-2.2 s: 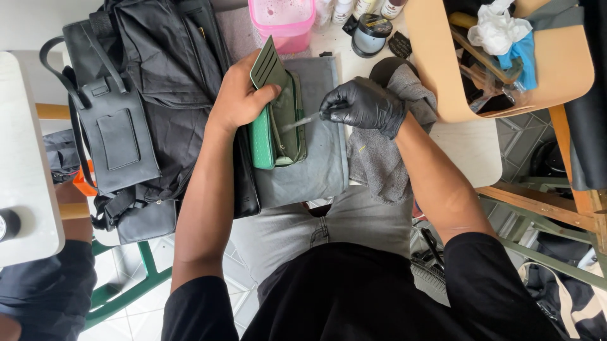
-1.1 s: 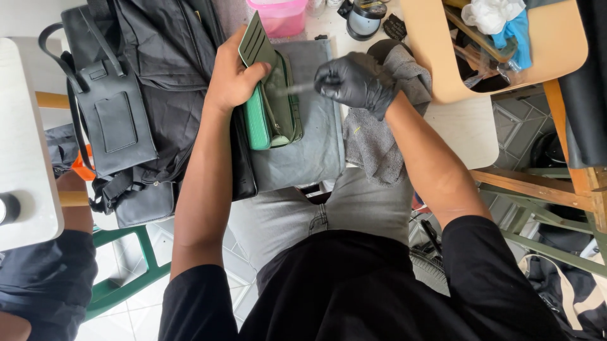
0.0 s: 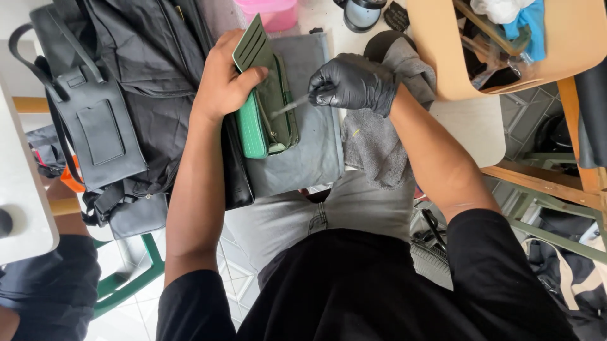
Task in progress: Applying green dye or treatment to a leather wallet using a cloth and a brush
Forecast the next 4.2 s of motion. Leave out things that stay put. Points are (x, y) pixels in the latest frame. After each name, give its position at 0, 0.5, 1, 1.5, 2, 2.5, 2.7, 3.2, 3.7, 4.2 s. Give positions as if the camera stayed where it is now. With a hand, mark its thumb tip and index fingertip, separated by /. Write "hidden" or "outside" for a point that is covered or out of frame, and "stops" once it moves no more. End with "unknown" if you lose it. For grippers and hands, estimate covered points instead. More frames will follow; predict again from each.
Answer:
clear toothbrush: (296, 103) (292, 84) (296, 104) (286, 99) (300, 108) (296, 94) (301, 91) (308, 101) (310, 108) (304, 132)
right hand: (315, 100)/(312, 102) (306, 82)/(311, 86) (312, 100)/(309, 101) (310, 110)/(283, 89) (318, 107)/(317, 108) (321, 92)/(309, 85) (321, 91)/(309, 84) (327, 96)/(322, 91) (326, 103)/(309, 98) (324, 119)/(312, 119)

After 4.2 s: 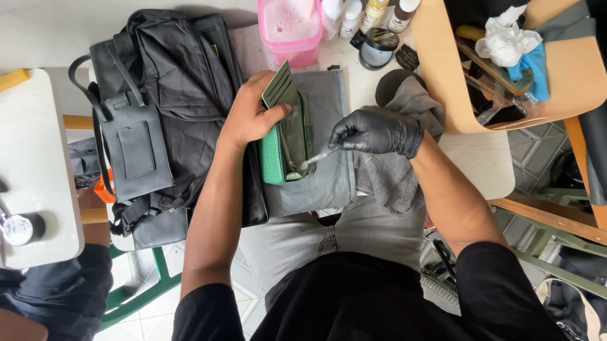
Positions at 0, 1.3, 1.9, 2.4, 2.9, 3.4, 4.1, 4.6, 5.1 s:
clear toothbrush: (322, 156) (320, 125) (322, 126) (310, 129) (311, 116) (322, 104) (323, 103) (325, 119) (320, 138)
right hand: (341, 146)/(330, 145) (341, 136)/(331, 117) (339, 133)/(330, 123) (328, 132)/(319, 125) (329, 121)/(324, 111) (340, 106)/(342, 105) (346, 106)/(348, 104) (345, 119)/(342, 119) (332, 138)/(329, 136)

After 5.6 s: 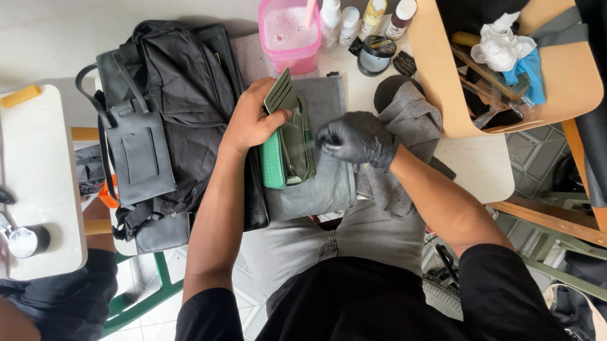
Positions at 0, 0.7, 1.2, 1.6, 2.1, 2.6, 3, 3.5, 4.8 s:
clear toothbrush: (309, 144) (324, 160) (321, 115) (319, 35) (304, 39) stops
gray terry cloth: (392, 168) (392, 168) (392, 168) (392, 168) (384, 147) (372, 138) (366, 132) (369, 135) (372, 136)
right hand: (317, 149)/(313, 141) (344, 151)/(337, 148) (351, 114)/(345, 111) (346, 52)/outside (342, 116)/(341, 110) (296, 164)/(293, 153) (293, 168)/(291, 145) (287, 193)/(289, 162) (297, 147)/(294, 130)

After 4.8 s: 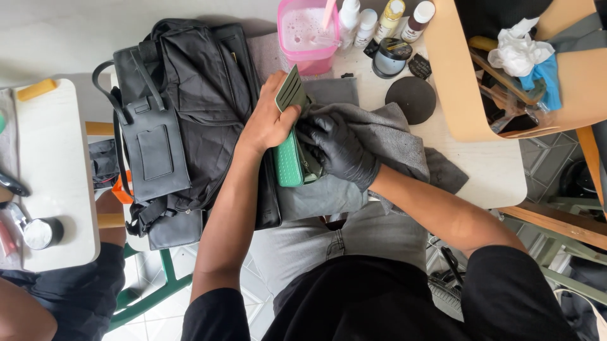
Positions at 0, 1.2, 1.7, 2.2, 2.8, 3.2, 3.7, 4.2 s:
green leather wallet: (293, 140) (297, 144) (295, 145) (298, 145) (295, 150) (301, 148) stops
gray terry cloth: (387, 139) (395, 142) (386, 145) (397, 144) (410, 133) (389, 137) (397, 163) (395, 149)
left hand: (300, 109)/(300, 91) (299, 115)/(300, 99) (299, 113)/(302, 98) (296, 115)/(297, 97) (274, 122)/(277, 117) (307, 126)/(309, 106) (306, 122)/(300, 113) (282, 100)/(294, 124)
right hand: (310, 148)/(307, 132) (313, 151)/(316, 135) (295, 162)/(298, 153) (324, 173)/(329, 171) (352, 128)/(349, 125) (310, 186)/(308, 177) (347, 113)/(352, 108) (316, 159)/(316, 157)

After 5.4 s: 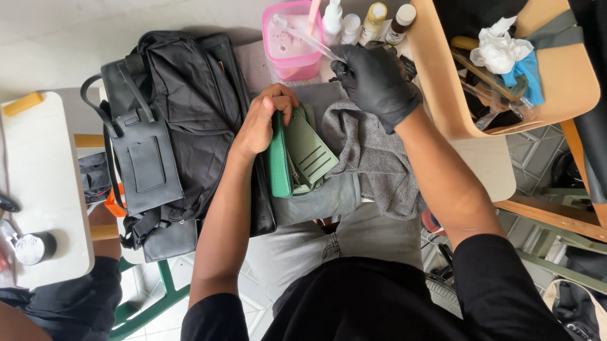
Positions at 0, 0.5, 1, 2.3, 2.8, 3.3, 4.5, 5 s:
clear toothbrush: (311, 41) (319, 47) (327, 50) (321, 128) (312, 113) (319, 124) (329, 133) (323, 125)
left hand: (264, 100)/(285, 127) (268, 102)/(287, 126) (254, 97)/(278, 125) (274, 109)/(284, 129) (269, 107)/(278, 131) (260, 101)/(279, 130) (270, 104)/(284, 130) (272, 106)/(284, 129)
right hand: (339, 70)/(326, 51) (353, 68)/(345, 65) (359, 70)/(347, 73) (322, 130)/(333, 127) (325, 103)/(349, 109) (330, 116)/(339, 118) (333, 125)/(342, 125) (347, 116)/(346, 111)

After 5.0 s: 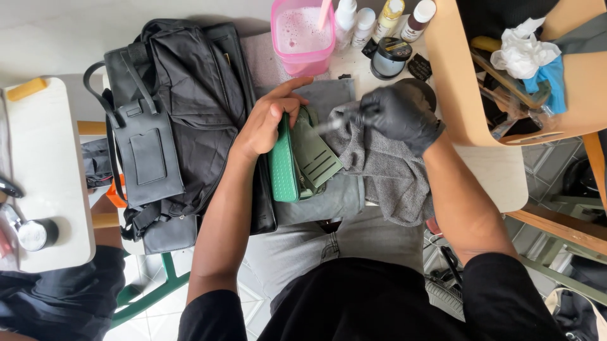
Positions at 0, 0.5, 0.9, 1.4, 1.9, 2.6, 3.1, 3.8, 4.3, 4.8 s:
clear toothbrush: (329, 126) (327, 119) (328, 137) (329, 110) (332, 107) (321, 118) (324, 125) (332, 131) (333, 142) (344, 155)
left hand: (277, 107)/(289, 130) (277, 107)/(289, 130) (277, 108)/(290, 130) (277, 106)/(289, 129) (278, 108)/(292, 129) (285, 110)/(293, 129) (284, 108)/(290, 128) (290, 104)/(289, 127) stops
right hand: (355, 118)/(354, 112) (341, 113)/(355, 116) (331, 129)/(339, 130) (355, 112)/(361, 113) (358, 103)/(369, 108) (334, 116)/(340, 117) (352, 117)/(354, 121) (358, 123)/(362, 119) (348, 143)/(348, 135) (357, 146)/(358, 139)

